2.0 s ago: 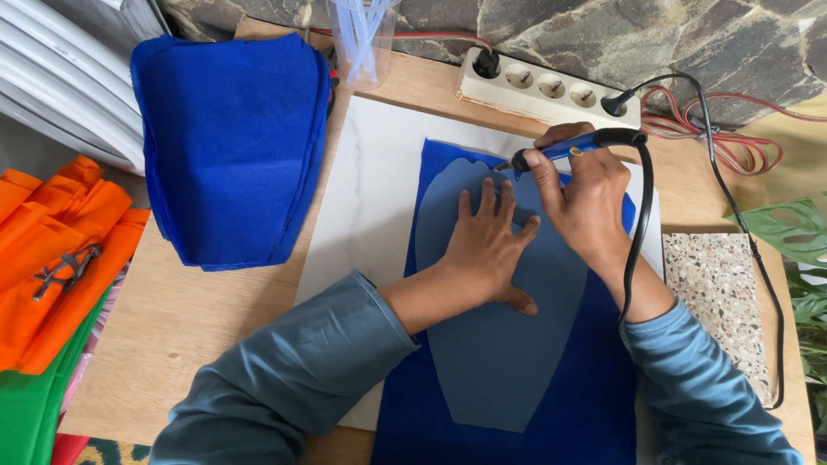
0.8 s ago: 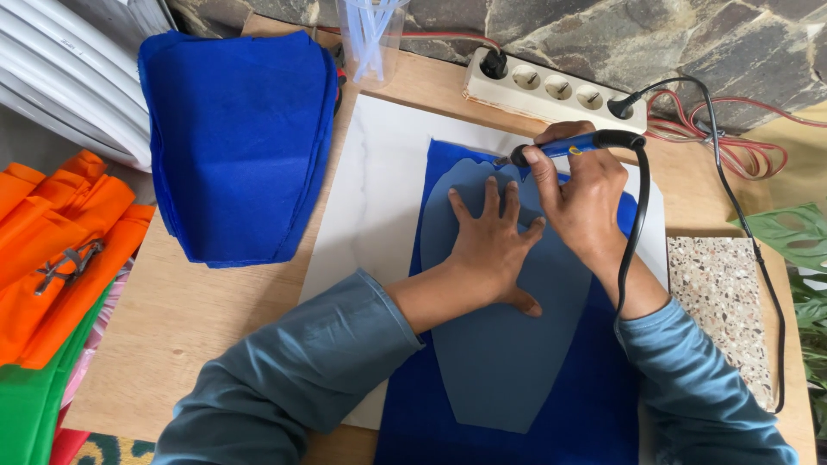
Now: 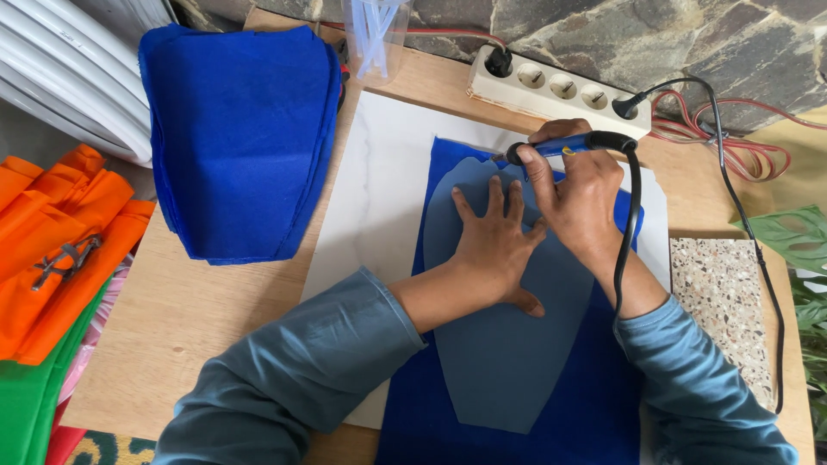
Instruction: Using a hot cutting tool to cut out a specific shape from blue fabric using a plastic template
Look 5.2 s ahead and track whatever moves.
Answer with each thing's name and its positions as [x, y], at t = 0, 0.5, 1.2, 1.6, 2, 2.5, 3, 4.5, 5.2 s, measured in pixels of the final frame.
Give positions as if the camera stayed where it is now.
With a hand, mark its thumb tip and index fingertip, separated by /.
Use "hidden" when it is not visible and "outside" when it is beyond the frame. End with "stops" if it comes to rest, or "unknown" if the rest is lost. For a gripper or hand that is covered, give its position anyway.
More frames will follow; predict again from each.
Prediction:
blue and black soldering iron: [556, 146] [554, 147] [548, 147] [547, 145] [559, 142] [551, 143] [540, 142] [522, 158] [515, 164]
left hand: [540, 316]/[544, 228] [540, 315]/[542, 229] [541, 317]/[546, 226] [541, 316]/[547, 225] [539, 315]/[545, 227] [538, 317]/[544, 229] [538, 317]/[546, 224] [543, 321]/[537, 212] [542, 322]/[533, 210]
right hand: [523, 150]/[538, 145] [521, 153]/[536, 148] [517, 153]/[530, 149] [516, 149]/[527, 145] [527, 151]/[538, 145] [519, 147]/[529, 145] [508, 146]/[520, 145] [489, 164]/[503, 163] [478, 168]/[492, 167]

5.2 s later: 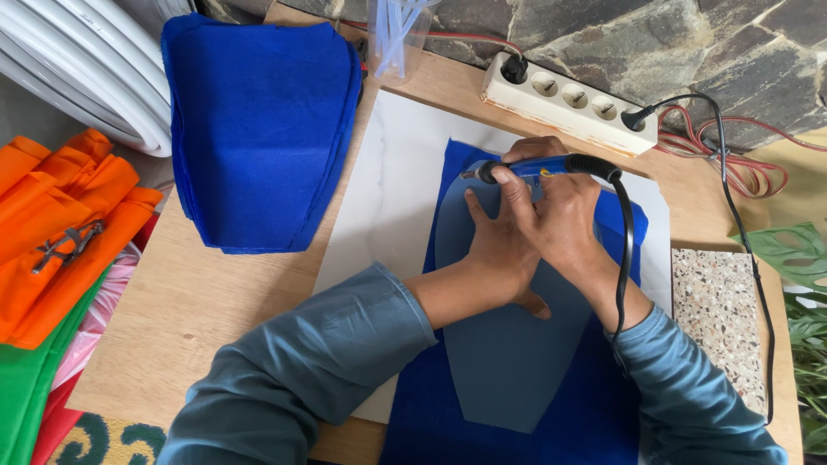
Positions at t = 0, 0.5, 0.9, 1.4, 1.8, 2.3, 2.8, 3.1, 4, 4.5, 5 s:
blue and black soldering iron: [532, 167] [531, 173] [531, 167] [525, 175] [518, 184] [512, 204] [508, 217] [508, 227] [505, 242] [505, 259] [507, 270]
left hand: [549, 323]/[543, 213] [548, 321]/[540, 215] [551, 317]/[538, 217] [543, 318]/[538, 248] [527, 359]/[539, 254] [529, 360]/[536, 256] [529, 360]/[531, 264] [529, 359]/[525, 264] [525, 378]/[524, 292] [527, 372]/[523, 288] [528, 372]/[525, 288]
right hand: [495, 169]/[509, 168] [493, 174]/[506, 172] [497, 172]/[510, 174] [494, 183]/[516, 200] [486, 193]/[506, 213] [474, 200]/[491, 210] [471, 214]/[487, 214] [471, 224]/[485, 221] [468, 240]/[484, 231] [467, 257]/[482, 247] [468, 265]/[485, 259]

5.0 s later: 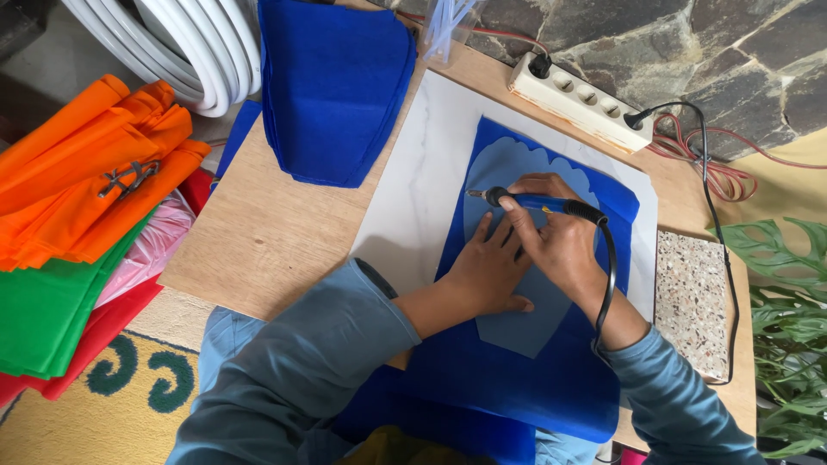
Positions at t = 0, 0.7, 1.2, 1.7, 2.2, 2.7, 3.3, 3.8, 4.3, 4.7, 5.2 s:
blue and black soldering iron: [534, 201] [540, 179] [530, 182] [527, 201] [528, 211] [530, 220] [532, 219] [531, 228] [534, 238] [535, 248] [539, 215]
left hand: [535, 308]/[537, 240] [531, 305]/[524, 256] [531, 303]/[524, 255] [528, 309]/[524, 248] [529, 309]/[536, 252] [530, 308]/[532, 256] [522, 313]/[522, 270] [516, 317]/[517, 275] stops
right hand: [504, 196]/[516, 194] [512, 173]/[523, 175] [502, 175]/[514, 175] [497, 193]/[512, 193] [497, 204]/[512, 201] [499, 212]/[514, 207] [500, 211]/[516, 208] [498, 218]/[514, 214] [501, 230]/[518, 225] [501, 239]/[518, 233] [507, 206]/[524, 202]

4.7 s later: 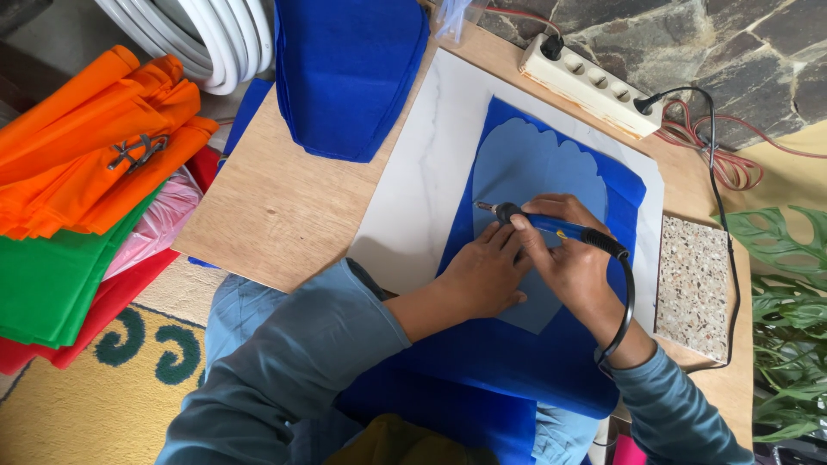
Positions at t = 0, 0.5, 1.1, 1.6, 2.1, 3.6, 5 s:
blue and black soldering iron: [545, 223] [551, 191] [540, 185] [535, 187] [532, 193] [542, 231] [739, 422]
left hand: [525, 297]/[526, 255] [522, 297]/[524, 257] [522, 297]/[525, 257] [521, 296]/[525, 256] [523, 297]/[524, 255] [524, 296]/[523, 253] [500, 261]/[528, 220]
right hand: [512, 215]/[529, 209] [519, 181]/[536, 178] [507, 175]/[527, 176] [502, 178]/[521, 176] [497, 184]/[519, 178] [507, 220]/[527, 214] [727, 410]/[722, 395]

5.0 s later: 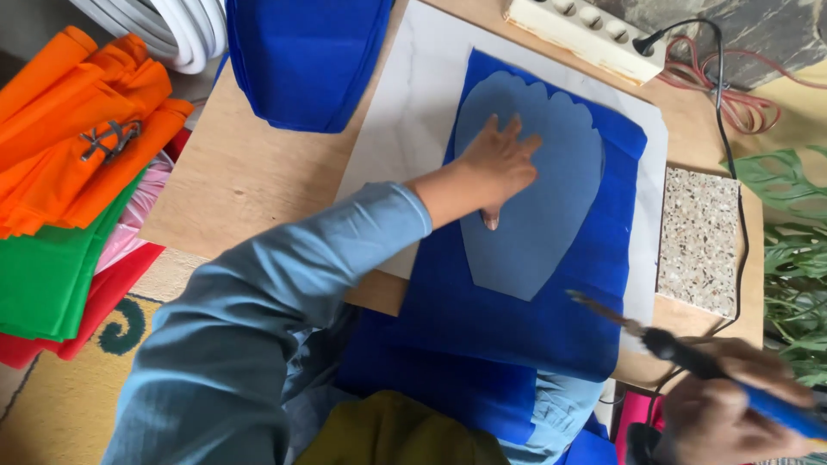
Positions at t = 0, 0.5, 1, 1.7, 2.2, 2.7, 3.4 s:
blue and black soldering iron: [737, 387] [526, 283] [507, 261] [501, 257] [490, 271] [486, 276] [489, 286]
left hand: [489, 230]/[518, 185] [496, 212]/[500, 163] [499, 214]/[506, 151] [505, 210]/[510, 156] [500, 212]/[510, 156] [495, 211]/[512, 154] [498, 219]/[509, 160]
right hand: [722, 376]/[719, 360] [506, 276]/[525, 267] [484, 242]/[499, 239] [477, 242]/[495, 235] [466, 244]/[479, 240] [467, 251]/[476, 249] [467, 267]/[481, 264]

